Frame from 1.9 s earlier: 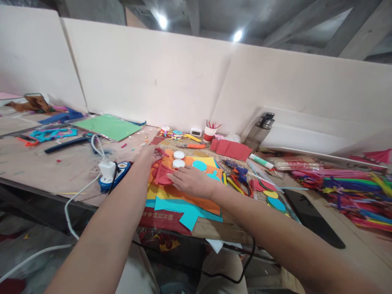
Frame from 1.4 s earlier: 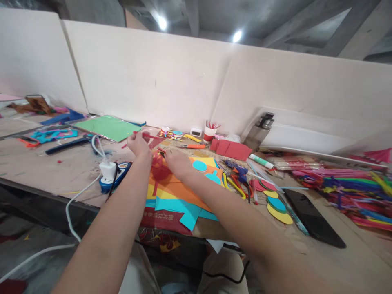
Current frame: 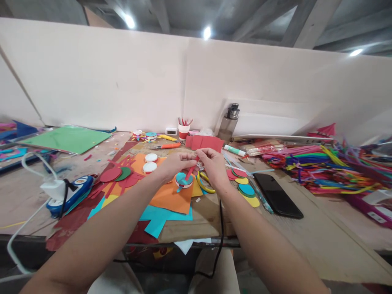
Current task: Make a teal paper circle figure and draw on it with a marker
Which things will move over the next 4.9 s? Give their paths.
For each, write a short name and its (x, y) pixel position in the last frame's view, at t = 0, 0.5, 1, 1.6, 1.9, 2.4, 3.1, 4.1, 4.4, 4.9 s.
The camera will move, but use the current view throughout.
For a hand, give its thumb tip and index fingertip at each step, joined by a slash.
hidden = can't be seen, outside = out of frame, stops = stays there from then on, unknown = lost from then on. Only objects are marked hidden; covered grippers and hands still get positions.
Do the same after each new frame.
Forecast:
red paper strip: (190, 171) (191, 171) (193, 169) (192, 168) (193, 167) (195, 166) (201, 161) (189, 172) (188, 177) (183, 168)
left hand: (201, 162)/(198, 163) (201, 165)/(197, 170) (199, 169)/(197, 170) (201, 167)/(197, 170) (201, 167)/(197, 169) (202, 170)/(198, 171) (204, 174)/(199, 174) (200, 161)/(197, 168) (200, 166)/(199, 169) (191, 154)/(189, 159)
right hand: (197, 150)/(196, 154) (196, 151)/(197, 154) (196, 151)/(197, 155) (196, 151)/(197, 158) (198, 151)/(197, 157) (199, 151)/(199, 157) (210, 146)/(209, 150) (194, 152)/(195, 156) (196, 153)/(199, 160) (205, 146)/(202, 147)

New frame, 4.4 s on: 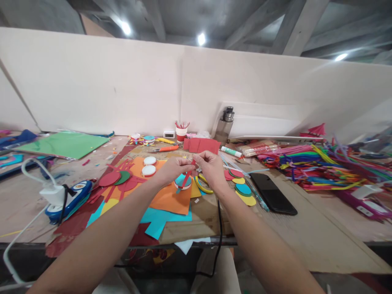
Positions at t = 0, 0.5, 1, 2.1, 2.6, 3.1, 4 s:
red paper strip: (186, 178) (181, 170) (173, 167) (176, 181) (177, 180) (177, 176) (167, 161)
scissors with yellow and red handles: (202, 181) (202, 181) (202, 181) (202, 181) (196, 175) (193, 158) (187, 169)
left hand: (198, 167)/(197, 170) (189, 155)/(187, 160) (180, 153)/(178, 157) (189, 175)/(186, 174) (189, 174)/(186, 175) (189, 168)/(185, 169) (171, 148)/(171, 153)
right hand: (194, 154)/(196, 161) (202, 147)/(199, 149) (207, 168)/(207, 172) (204, 178)/(202, 176) (196, 171)/(200, 169) (193, 164)/(192, 153) (194, 171)/(193, 180)

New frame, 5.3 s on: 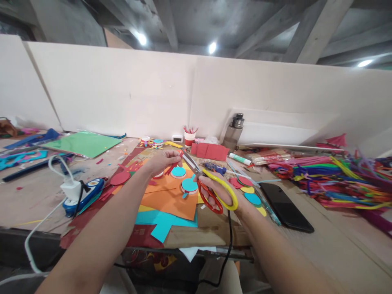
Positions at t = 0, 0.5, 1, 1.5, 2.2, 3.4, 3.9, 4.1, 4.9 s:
red paper strip: (172, 167) (172, 167) (171, 168) (188, 172) (200, 173) (193, 163) (192, 167) (194, 168) (196, 167)
scissors with yellow and red handles: (204, 176) (204, 176) (203, 176) (223, 162) (226, 160) (213, 168) (209, 168) (205, 170) (210, 167)
left hand: (181, 158)/(180, 162) (181, 158)/(180, 162) (182, 160)/(180, 163) (197, 165)/(194, 169) (204, 174)/(200, 178) (189, 154)/(188, 156) (193, 167)/(196, 166) (196, 169)/(197, 169) (202, 170)/(198, 169)
right hand: (199, 176)/(206, 193) (199, 176)/(207, 194) (199, 176)/(209, 194) (205, 165)/(215, 157) (209, 165)/(219, 155) (200, 171)/(208, 162) (198, 174)/(206, 159) (195, 177)/(202, 162) (199, 173)/(208, 160)

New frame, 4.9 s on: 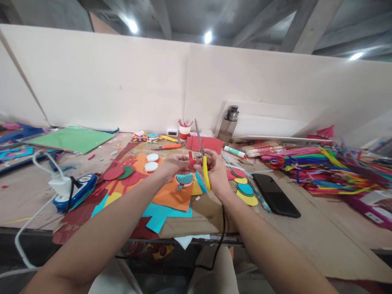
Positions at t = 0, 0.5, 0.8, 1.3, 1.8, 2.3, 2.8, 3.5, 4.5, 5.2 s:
red paper strip: (190, 159) (179, 153) (179, 153) (181, 154) (187, 156) (191, 167) (192, 168) (199, 160) (185, 151) (185, 152)
scissors with yellow and red handles: (203, 159) (201, 167) (197, 174) (201, 180) (204, 183) stops
left hand: (197, 163)/(192, 162) (183, 151)/(179, 151) (181, 152)/(177, 152) (186, 156)/(183, 156) (191, 161)/(189, 160) (188, 150)/(188, 150) (200, 164)/(196, 167) (199, 164)/(195, 164) (192, 155)/(191, 160) (190, 155)/(187, 159)
right hand: (193, 165)/(202, 152) (199, 170)/(199, 163) (202, 177)/(202, 170) (202, 180)/(204, 177) (193, 168)/(190, 168) (197, 161)/(198, 163) (200, 158)/(201, 159) (206, 155)/(206, 158) (192, 168)/(190, 170) (191, 169)/(188, 170)

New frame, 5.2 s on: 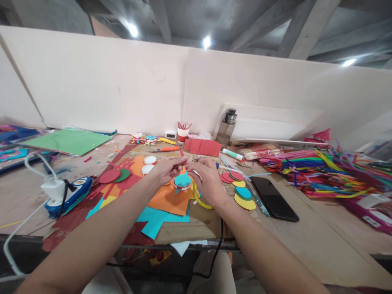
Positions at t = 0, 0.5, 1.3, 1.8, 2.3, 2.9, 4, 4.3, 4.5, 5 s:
red paper strip: (183, 155) (192, 165) (194, 171) (194, 172) (196, 172) (194, 166) (178, 157) (176, 151) (174, 154) (171, 162)
scissors with yellow and red handles: (198, 190) (198, 190) (198, 190) (198, 190) (198, 190) (198, 190) (198, 190) (197, 181) hidden hidden
left hand: (187, 158)/(185, 161) (194, 168)/(192, 172) (190, 172)/(191, 177) (194, 173)/(193, 177) (201, 172)/(200, 173) (197, 166)/(195, 169) (182, 155)/(177, 156) (180, 155)/(173, 156) (177, 157)/(172, 158) (174, 160)/(170, 160)
right hand: (188, 172)/(185, 173) (195, 165)/(194, 166) (195, 164)/(196, 164) (196, 164)/(202, 159) (198, 163)/(205, 157) (199, 162)/(206, 156) (206, 194)/(204, 186) unknown

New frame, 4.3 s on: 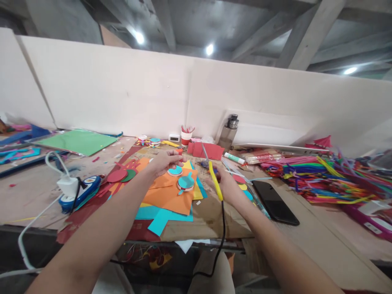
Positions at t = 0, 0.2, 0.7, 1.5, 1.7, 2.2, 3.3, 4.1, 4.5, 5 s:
red paper strip: (180, 154) (178, 157) (176, 164) (178, 165) (178, 166) (178, 167) (181, 151) hidden hidden hidden
scissors with yellow and red handles: (205, 177) (207, 163) (215, 176) (213, 179) (211, 180) (209, 180) (200, 163) (209, 158) stops
left hand: (184, 157)/(178, 158) (182, 159)/(177, 160) (179, 162)/(175, 163) (180, 171)/(178, 167) (180, 172)/(180, 171) (178, 172)/(178, 171) (179, 146)/(178, 148) (187, 139)/(192, 144) stops

